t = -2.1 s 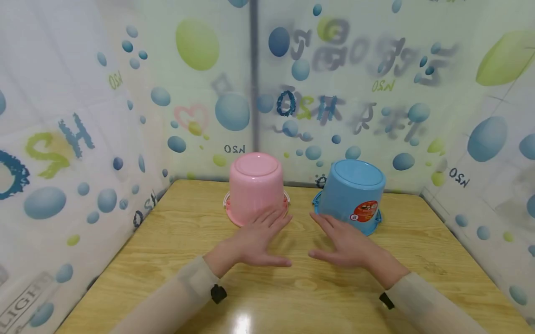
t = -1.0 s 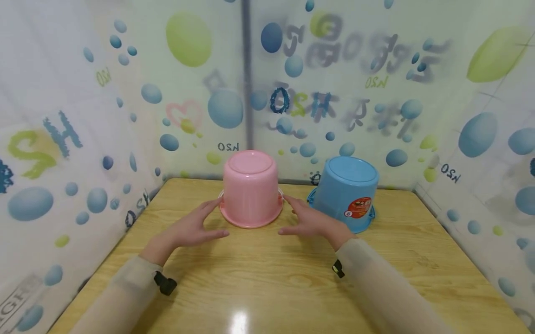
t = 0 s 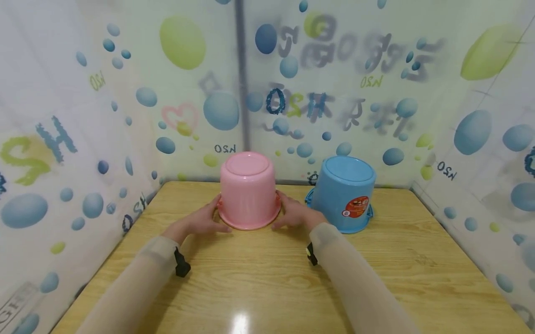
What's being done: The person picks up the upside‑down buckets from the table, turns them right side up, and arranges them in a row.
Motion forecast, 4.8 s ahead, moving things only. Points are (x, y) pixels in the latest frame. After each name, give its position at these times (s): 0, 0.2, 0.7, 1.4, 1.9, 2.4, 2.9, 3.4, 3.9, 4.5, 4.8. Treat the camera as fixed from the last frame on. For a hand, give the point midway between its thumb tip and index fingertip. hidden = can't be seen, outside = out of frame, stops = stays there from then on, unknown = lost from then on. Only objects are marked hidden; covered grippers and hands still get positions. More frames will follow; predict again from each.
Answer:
pink plastic bucket: (248, 190) (249, 190) (249, 188) (247, 186) (248, 180) (248, 172) (245, 180) (244, 181) (244, 180) (244, 184) (243, 185)
left hand: (223, 209) (222, 210) (221, 206) (218, 205) (218, 199) (214, 193) (213, 188) (208, 187) (206, 185) (206, 178) (205, 172)
right hand: (267, 206) (267, 206) (268, 201) (269, 199) (270, 196) (272, 188) (271, 187) (274, 186) (274, 182) (273, 175) (273, 171)

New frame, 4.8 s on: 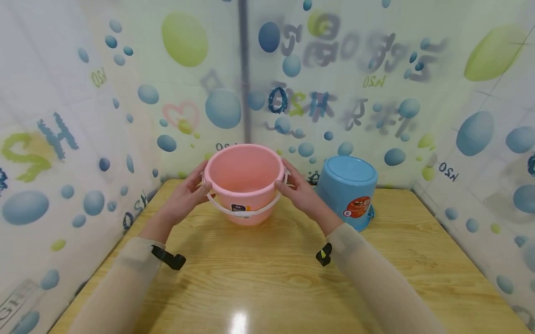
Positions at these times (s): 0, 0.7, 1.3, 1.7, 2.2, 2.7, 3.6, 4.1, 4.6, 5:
left hand: (207, 171) (204, 170) (203, 165) (203, 165) (205, 165) (198, 161) (249, 179) (290, 213) (304, 220) (310, 217)
right hand: (274, 170) (270, 169) (268, 164) (269, 162) (270, 161) (273, 159) (293, 207) (317, 222) (349, 227) (365, 224)

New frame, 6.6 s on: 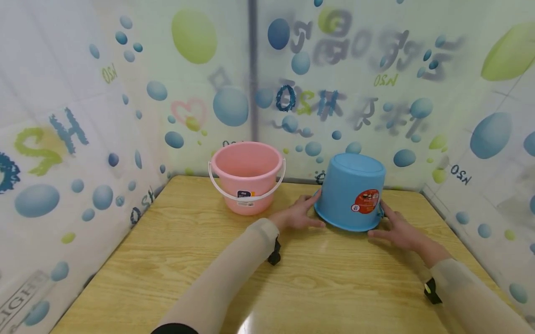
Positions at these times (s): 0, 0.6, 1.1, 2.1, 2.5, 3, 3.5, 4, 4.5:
blue plastic bucket: (351, 192) (350, 188) (350, 179) (349, 187) (349, 186) (348, 186) (347, 190) (345, 195) (341, 194)
left hand: (318, 204) (317, 196) (317, 188) (312, 179) (309, 182) (311, 180) (311, 177) (310, 177) (306, 174)
right hand: (371, 215) (372, 210) (374, 201) (378, 190) (382, 195) (383, 195) (383, 190) (381, 188) (376, 183)

